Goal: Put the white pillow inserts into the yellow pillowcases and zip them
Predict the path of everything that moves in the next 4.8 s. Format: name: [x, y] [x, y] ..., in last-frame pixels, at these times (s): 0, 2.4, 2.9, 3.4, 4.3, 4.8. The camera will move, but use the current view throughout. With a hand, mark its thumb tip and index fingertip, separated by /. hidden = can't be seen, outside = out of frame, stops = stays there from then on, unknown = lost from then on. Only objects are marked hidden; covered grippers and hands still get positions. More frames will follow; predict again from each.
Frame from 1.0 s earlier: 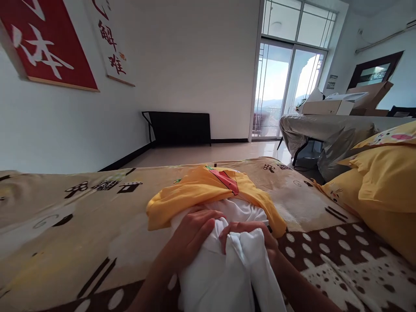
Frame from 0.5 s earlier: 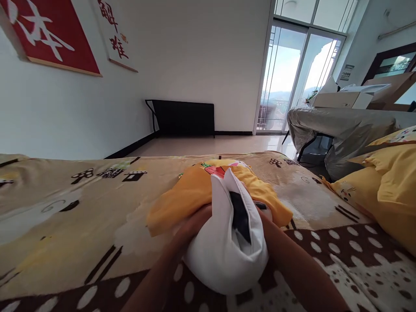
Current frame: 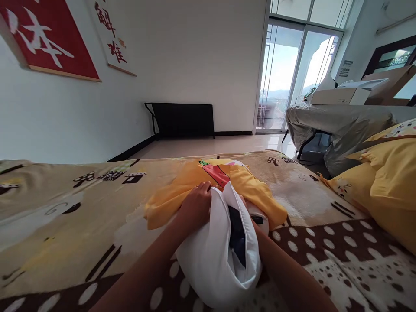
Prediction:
white pillow insert: [218, 247] [230, 238] [257, 182] [206, 217] [78, 204] hidden
yellow pillowcase with carrot print: [211, 184] [229, 193] hidden hidden hidden hidden
left hand: [211, 201]/[214, 199] [229, 202]/[231, 201] [249, 112]/[247, 120] [237, 50]/[228, 71] [296, 78]/[269, 115] unknown

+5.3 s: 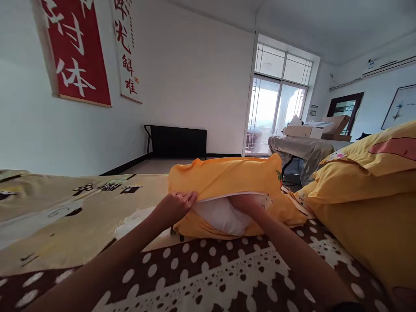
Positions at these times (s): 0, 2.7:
yellow pillowcase with carrot print: [228, 186] [165, 233]
left hand: [185, 198]/[192, 198] [101, 181]/[96, 190]

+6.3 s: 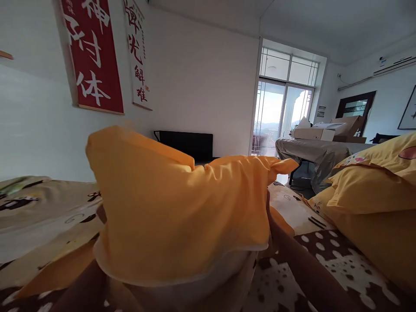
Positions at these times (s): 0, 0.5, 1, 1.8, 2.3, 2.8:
white pillow insert: hidden [178, 241] [247, 161] [242, 198] [242, 201] [220, 161]
yellow pillowcase with carrot print: hidden [178, 204] [251, 97] [228, 165] [218, 179] [204, 126]

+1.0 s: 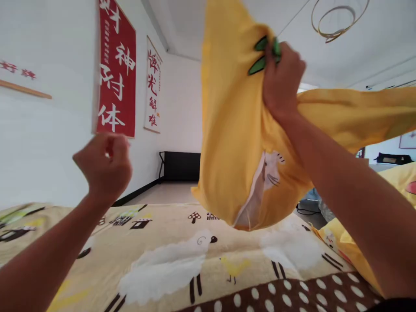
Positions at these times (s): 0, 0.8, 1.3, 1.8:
white pillow insert: [255, 198] [252, 241] [251, 241] [228, 196]
yellow pillowcase with carrot print: [257, 139] [236, 203] [226, 216] [213, 161]
right hand: [252, 68]/[247, 77] [279, 174]/[274, 164] [262, 165]/[260, 164] [270, 131]/[266, 130]

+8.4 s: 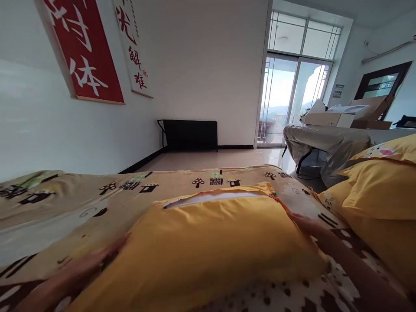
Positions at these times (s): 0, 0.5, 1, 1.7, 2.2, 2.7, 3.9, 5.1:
white pillow insert: [211, 198] [213, 202] [215, 207] [217, 203] [201, 218] [191, 219] [213, 220] hidden
yellow pillowcase with carrot print: [208, 247] [210, 225] [218, 254] [217, 255] [208, 257] [204, 231] [231, 239] [230, 242]
right hand: [287, 210]/[284, 218] [294, 216]/[294, 219] [267, 228]/[258, 213] [259, 201]/[267, 204] [253, 214]/[259, 221] [247, 207]/[239, 206] [261, 196]/[258, 193] [264, 195]/[261, 188]

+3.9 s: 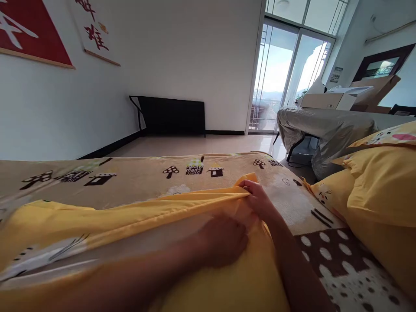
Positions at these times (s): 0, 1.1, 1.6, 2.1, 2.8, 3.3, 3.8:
white pillow insert: [156, 243] hidden [125, 261] [121, 263] [140, 252] [130, 255] [121, 260]
yellow pillowcase with carrot print: [188, 269] [190, 268] [192, 268] [189, 266] [198, 263] [196, 261] [192, 263]
right hand: [240, 198]/[237, 192] [246, 194]/[243, 185] [252, 194]/[243, 183] [247, 193]/[242, 187] [250, 193]/[244, 185] [250, 195]/[242, 183] [246, 195]/[237, 183]

